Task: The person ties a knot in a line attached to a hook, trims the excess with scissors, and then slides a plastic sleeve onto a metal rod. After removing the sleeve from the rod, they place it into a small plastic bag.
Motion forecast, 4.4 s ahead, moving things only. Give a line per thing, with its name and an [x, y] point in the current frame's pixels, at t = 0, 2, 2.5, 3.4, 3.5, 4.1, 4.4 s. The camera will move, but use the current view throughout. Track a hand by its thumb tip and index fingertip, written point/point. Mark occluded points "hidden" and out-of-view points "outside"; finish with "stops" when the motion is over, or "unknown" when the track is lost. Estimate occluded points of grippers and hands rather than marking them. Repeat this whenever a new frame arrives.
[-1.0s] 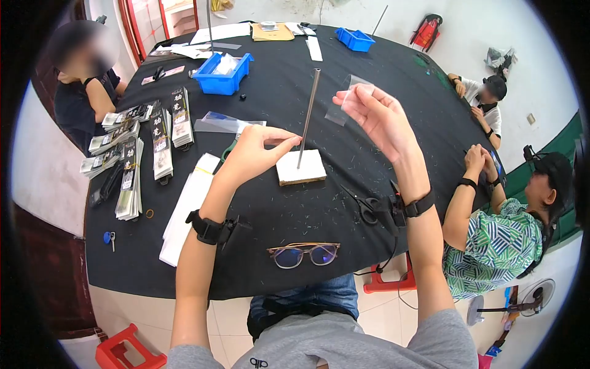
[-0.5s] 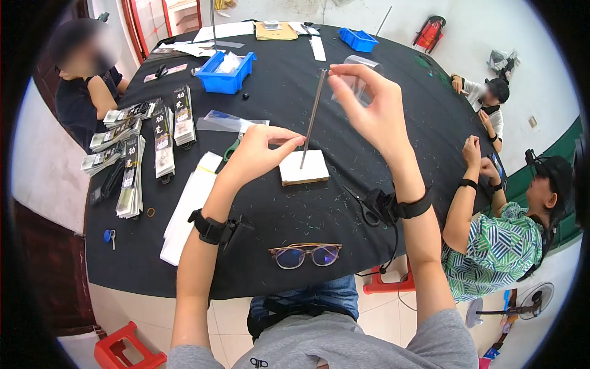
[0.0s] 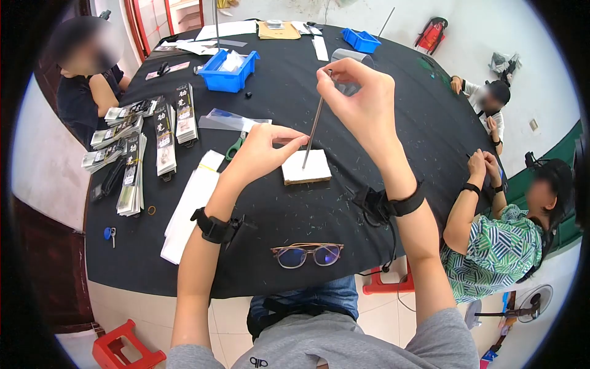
clear plastic sleeve: [351, 66] [353, 60] [331, 80] [317, 97] [314, 107] [311, 108] [286, 54]
left hand: [304, 141]/[304, 138] [303, 142]/[303, 140] [301, 140]/[304, 140] [291, 94]/[297, 83] [310, 91]/[315, 78] [325, 78]/[322, 73] outside
right hand: [321, 76]/[330, 72] [337, 54]/[341, 34] [322, 87]/[323, 61] [306, 144]/[308, 134] [305, 148]/[306, 140] [307, 165]/[313, 137] [354, 176]/[358, 156]

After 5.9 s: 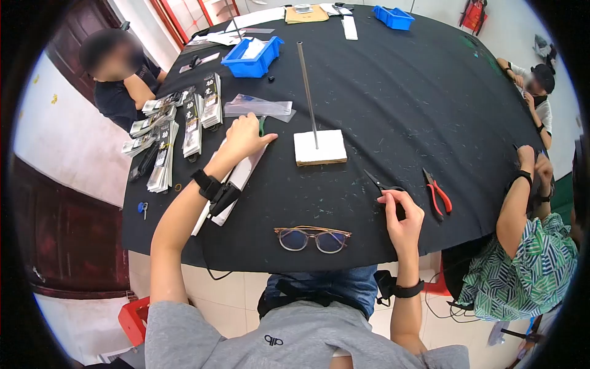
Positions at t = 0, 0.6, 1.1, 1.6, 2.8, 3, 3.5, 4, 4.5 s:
green-handled scissors: [262, 126] [263, 126] [282, 121] [304, 83] [293, 90] stops
fishing hook with green line: hidden hidden hidden hidden hidden [407, 132] [408, 136] [400, 126] [354, 115]
left hand: [273, 136]/[249, 126] [252, 138]/[255, 120] [273, 128]/[272, 109] [298, 80]/[292, 79] [216, 59]/[226, 28] [217, 60]/[228, 41] [262, 59]/[276, 47] [291, 71]/[307, 63] [336, 107]/[344, 103]
right hand: [389, 196]/[387, 193] [390, 195]/[387, 192] [390, 196]/[389, 192] [393, 196]/[390, 192] [444, 66]/[442, 64] [420, 111]/[421, 110] [414, 143]/[416, 136] [405, 129]/[408, 123] [364, 125]/[362, 115]

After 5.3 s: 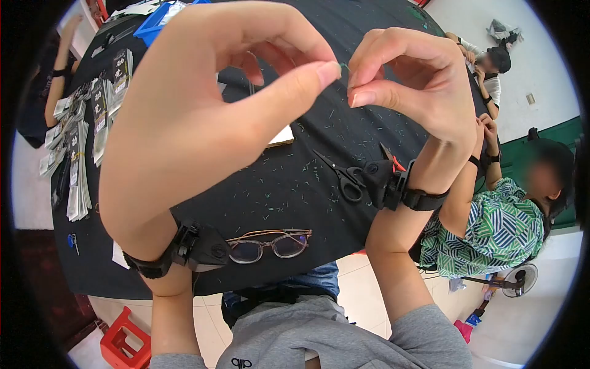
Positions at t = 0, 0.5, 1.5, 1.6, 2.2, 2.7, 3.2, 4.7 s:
fishing hook with green line: [348, 76] [344, 95] [339, 109] [342, 110] [350, 79] [357, 52] [333, 46] [334, 30]
left hand: [319, 81]/[317, 77] [141, 7]/outside unknown
right hand: [355, 105]/[361, 89] [350, 97]/[344, 87] [346, 109]/[346, 106] [349, 109]/[348, 105] [360, 92]/[356, 84] [363, 68]/[358, 55] [346, 40]/[354, 27] [362, 46]/[361, 22]

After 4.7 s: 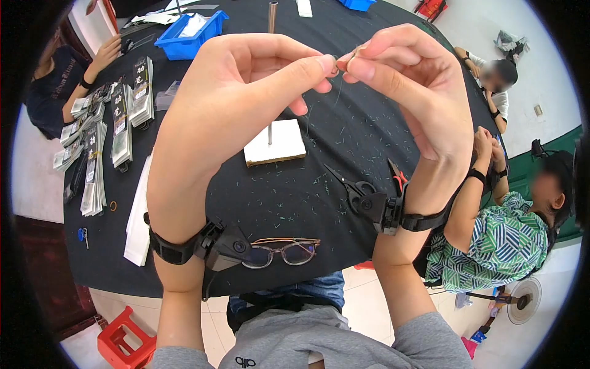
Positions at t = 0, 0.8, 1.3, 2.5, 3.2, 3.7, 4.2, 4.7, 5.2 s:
fishing hook with green line: [341, 65] [344, 53] [350, 56] [347, 52] [354, 67] [355, 65] [358, 69] [361, 75] [361, 76]
left hand: [328, 69]/[324, 73] [334, 62]/[336, 61] [335, 57]/[338, 65] [327, 48]/[323, 75] [334, 75]/[340, 65] [340, 79]/[340, 77] [336, 81]/[335, 78] [342, 87]/[344, 82] [344, 88]/[348, 84]
right hand: [366, 76]/[365, 54] [356, 69]/[361, 48] [351, 72]/[358, 49] [365, 64]/[367, 49] [366, 74]/[365, 62] [377, 59]/[369, 45] [385, 87]/[386, 66] [373, 88]/[376, 70] [374, 91]/[377, 71]

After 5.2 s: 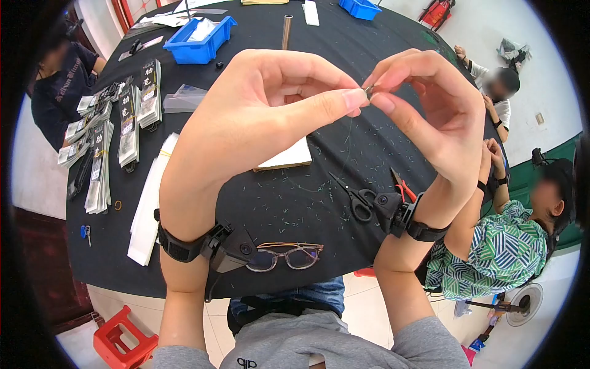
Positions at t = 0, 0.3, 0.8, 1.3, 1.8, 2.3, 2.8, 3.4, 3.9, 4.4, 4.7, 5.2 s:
fishing hook with green line: [369, 91] [362, 80] [367, 84] [371, 88] [377, 98] [376, 101] [377, 101] [378, 96] [377, 101] [380, 115] [380, 111] [381, 97]
left hand: [353, 103]/[357, 98] [346, 93]/[343, 90] [351, 99]/[347, 96] [357, 102]/[351, 98] [359, 113]/[358, 107] [356, 94]/[360, 100] [365, 106]/[366, 114] [363, 103]/[363, 107] [358, 93]/[361, 111] [363, 107]/[367, 134] [359, 106]/[364, 126] [360, 92]/[362, 113]
right hand: [380, 105]/[383, 87] [432, 276]/[427, 249] [432, 368]/[431, 340] [455, 361]/[449, 333] [390, 104]/[385, 89] [392, 100]/[380, 91] [387, 99]/[377, 90] [386, 105]/[390, 84] [386, 103]/[386, 90] [385, 123]/[388, 105] [385, 121]/[389, 102] [394, 107]/[390, 89]

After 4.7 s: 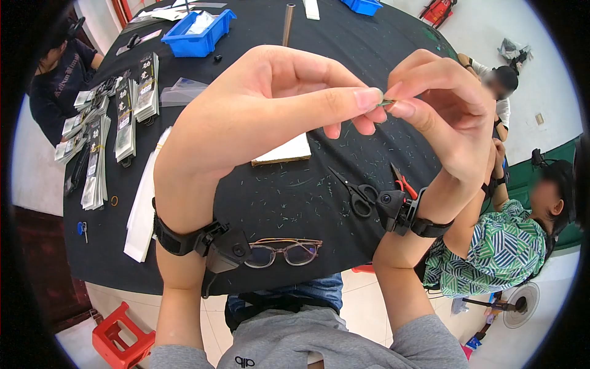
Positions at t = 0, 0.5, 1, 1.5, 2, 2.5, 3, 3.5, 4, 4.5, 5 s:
fishing hook with green line: [386, 102] [387, 88] [382, 98] [381, 109] [382, 110] [388, 100] [375, 103] [363, 94] [368, 83] [374, 87] [376, 88]
left hand: [365, 95]/[369, 117] [367, 81]/[367, 104] [366, 84]/[366, 101] [360, 91]/[361, 113] [369, 108]/[368, 128] [365, 102]/[360, 119] [363, 93]/[357, 102] [356, 95]/[351, 95] [358, 94]/[356, 89] stops
right hand: [390, 113]/[395, 93] [400, 99]/[397, 79] [396, 117]/[393, 105] [395, 126]/[393, 113] [392, 128]/[394, 113] [412, 119]/[406, 101] [397, 127]/[391, 112] [381, 117]/[375, 100] [380, 112]/[376, 96] [390, 101]/[391, 77] [387, 101]/[384, 88]

